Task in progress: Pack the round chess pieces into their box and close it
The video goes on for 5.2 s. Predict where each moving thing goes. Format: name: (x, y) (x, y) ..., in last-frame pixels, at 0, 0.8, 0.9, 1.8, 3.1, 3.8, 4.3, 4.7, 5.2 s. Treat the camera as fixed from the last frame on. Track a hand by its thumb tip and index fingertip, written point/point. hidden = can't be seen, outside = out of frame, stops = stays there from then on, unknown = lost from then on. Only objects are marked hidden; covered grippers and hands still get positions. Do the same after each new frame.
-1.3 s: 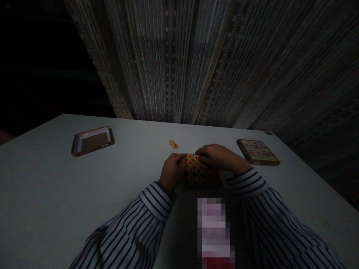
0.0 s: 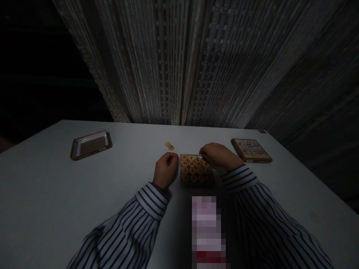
round wooden chess piece with red character: (171, 147) (171, 147) (171, 147) (171, 147) (171, 147) (172, 148) (172, 146) (177, 138) (186, 139)
left hand: (177, 156)/(178, 158) (176, 156)/(178, 158) (177, 156)/(178, 158) (176, 155)/(176, 156) (169, 144)/(170, 140) (173, 149)/(174, 146) (174, 146)/(173, 145) (179, 141)/(179, 136) (190, 143)/(187, 138)
right hand: (204, 154)/(201, 156) (203, 155)/(201, 156) (203, 154)/(201, 156) (195, 136)/(195, 138) (195, 140)/(195, 144) (195, 143)/(195, 145) (195, 144)/(195, 145) (193, 143)/(193, 146) (190, 137)/(189, 144)

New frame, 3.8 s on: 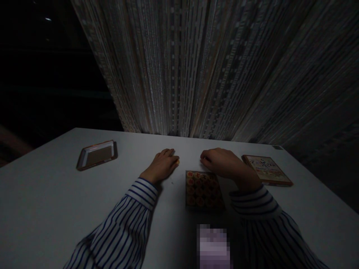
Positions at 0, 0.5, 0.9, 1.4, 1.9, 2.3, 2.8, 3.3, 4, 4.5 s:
round wooden chess piece with red character: (177, 162) (178, 161) (184, 153) (193, 155) (197, 158) (197, 155) (198, 158) (199, 157) (200, 156) (203, 161)
left hand: (179, 163)/(179, 160) (180, 161)/(179, 158) (186, 157)/(185, 151) (197, 160)/(195, 154) (196, 153)/(197, 155) (197, 155)/(198, 153) (196, 155)/(199, 154) (195, 156)/(198, 155) (196, 156)/(198, 155) (202, 160)/(203, 159)
right hand: (203, 160)/(203, 161) (203, 161)/(202, 161) (200, 160)/(200, 163) (198, 153)/(196, 160) (200, 155)/(198, 161) (201, 153)/(197, 153) (202, 154)/(196, 154) (200, 157)/(194, 155) (200, 157)/(196, 153) (202, 163)/(200, 159)

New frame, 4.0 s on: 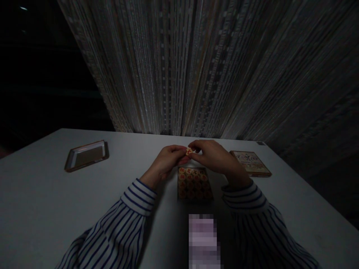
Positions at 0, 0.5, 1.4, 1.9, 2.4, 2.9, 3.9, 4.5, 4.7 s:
round wooden chess piece with red character: (189, 152) (192, 156) (201, 167) (201, 168) (201, 168) (197, 169) stops
left hand: (186, 152)/(188, 151) (191, 156)/(193, 155) (187, 210)/(187, 197) (196, 233)/(198, 206) (180, 179)/(179, 179) (174, 167)/(174, 168) (179, 170)/(179, 169) stops
right hand: (190, 153)/(187, 149) (192, 158)/(191, 155) (203, 169)/(204, 169) (202, 169)/(204, 169) (203, 170)/(202, 170) (200, 171)/(198, 171) stops

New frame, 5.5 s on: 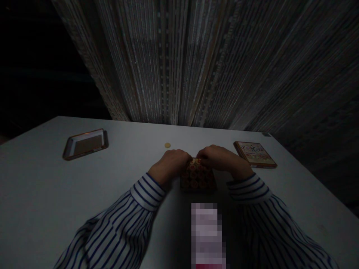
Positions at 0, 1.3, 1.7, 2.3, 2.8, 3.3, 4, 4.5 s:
left hand: (186, 162)/(189, 163) (188, 162)/(191, 162) (189, 162)/(190, 162) (189, 161)/(190, 160) (176, 143)/(173, 144) (169, 132)/(165, 137) (164, 141)/(163, 132) (170, 149)/(171, 144)
right hand: (203, 161)/(198, 162) (203, 161)/(196, 161) (204, 160)/(196, 161) (204, 160)/(196, 159) (207, 142)/(204, 142) (202, 138)/(197, 132) (185, 145)/(184, 135) (182, 148)/(181, 141)

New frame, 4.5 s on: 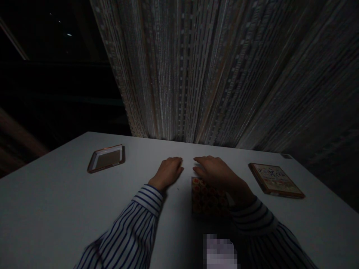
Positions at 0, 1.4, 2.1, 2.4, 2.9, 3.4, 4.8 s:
round wooden chess piece with red character: hidden (187, 153) (202, 166) (205, 184) (208, 187) (209, 187) (212, 189)
left hand: (182, 168)/(183, 162) (188, 155)/(189, 147) (203, 170)/(206, 160) (205, 187)/(208, 179) (207, 190)/(208, 185) (209, 191)/(209, 186) (212, 194)/(211, 187)
right hand: (195, 168)/(194, 160) (198, 165)/(196, 158) (225, 183)/(219, 177) (225, 190)/(218, 185) (219, 197)/(214, 192) (215, 203)/(210, 193) (220, 199)/(213, 195)

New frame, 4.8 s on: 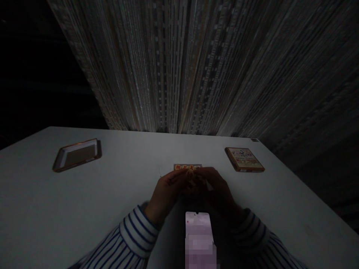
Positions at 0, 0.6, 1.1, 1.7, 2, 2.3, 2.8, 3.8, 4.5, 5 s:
round wooden chess piece with red character: (190, 171) (187, 176) (187, 174) (188, 172) (187, 171) (185, 169) (182, 168) (183, 162) (197, 161) (199, 165)
left hand: (190, 175)/(190, 170) (191, 177)/(185, 177) (188, 176)/(186, 177) (187, 174)/(187, 170) (184, 173)/(185, 169) (183, 173)/(185, 168) (180, 170)/(182, 166) (175, 165)/(177, 163) (173, 166)/(173, 164) (174, 168)/(173, 165)
right hand: (196, 179)/(191, 176) (192, 184)/(187, 178) (193, 185)/(189, 179) (191, 179)/(186, 172) (186, 175)/(185, 169) (182, 173)/(185, 168) (183, 172)/(181, 167) (184, 168)/(180, 161) (196, 164)/(195, 159) (199, 166)/(198, 165)

